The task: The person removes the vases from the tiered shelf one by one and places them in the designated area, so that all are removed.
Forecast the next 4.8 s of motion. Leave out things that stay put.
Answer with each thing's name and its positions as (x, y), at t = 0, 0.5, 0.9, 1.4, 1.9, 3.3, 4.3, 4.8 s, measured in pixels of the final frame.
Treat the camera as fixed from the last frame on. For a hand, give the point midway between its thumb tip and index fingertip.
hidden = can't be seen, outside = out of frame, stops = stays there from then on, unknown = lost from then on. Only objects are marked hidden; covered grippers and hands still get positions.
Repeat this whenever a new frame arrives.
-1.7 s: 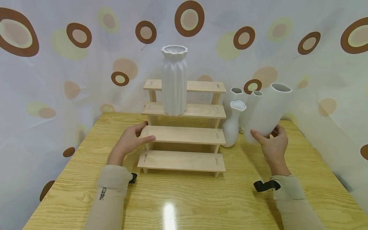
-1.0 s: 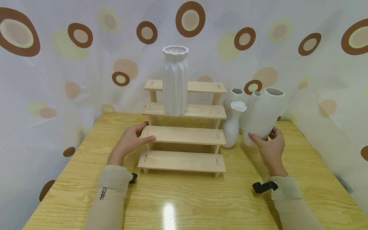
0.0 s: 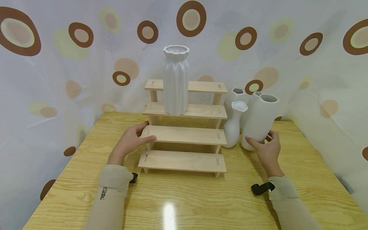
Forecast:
right hand: (257, 132) (256, 133) (256, 133) (256, 133) (256, 133) (263, 125) (268, 121) (268, 120)

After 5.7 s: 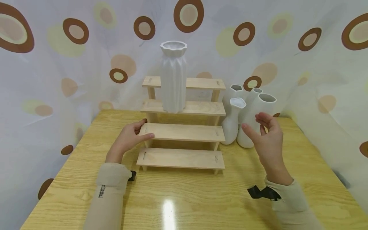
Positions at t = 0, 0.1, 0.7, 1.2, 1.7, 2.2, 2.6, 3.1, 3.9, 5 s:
right hand: (251, 119) (250, 119) (238, 115) (229, 110) (222, 106) (214, 101) (209, 98) (203, 95) (191, 92) (179, 86)

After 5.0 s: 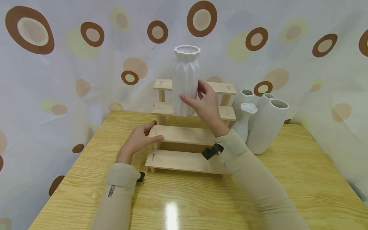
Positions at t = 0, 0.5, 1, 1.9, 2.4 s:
ribbed white vase with scalloped rim: (185, 82) (186, 82) (185, 82) (191, 82) (198, 84)
right hand: (190, 89) (188, 89) (189, 88) (194, 89) (200, 91)

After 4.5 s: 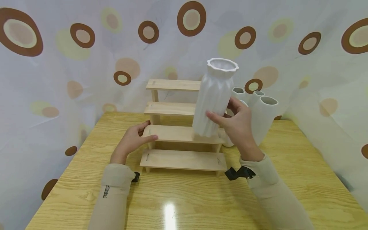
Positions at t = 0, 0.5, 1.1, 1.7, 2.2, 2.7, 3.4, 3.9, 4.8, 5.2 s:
ribbed white vase with scalloped rim: (213, 99) (220, 104) (227, 108) (234, 112) (242, 115) (248, 119) (254, 123) (253, 127) (247, 133) (245, 134)
right hand: (215, 105) (222, 110) (228, 114) (235, 119) (242, 121) (247, 125) (253, 129) (252, 133) (247, 137) (245, 138)

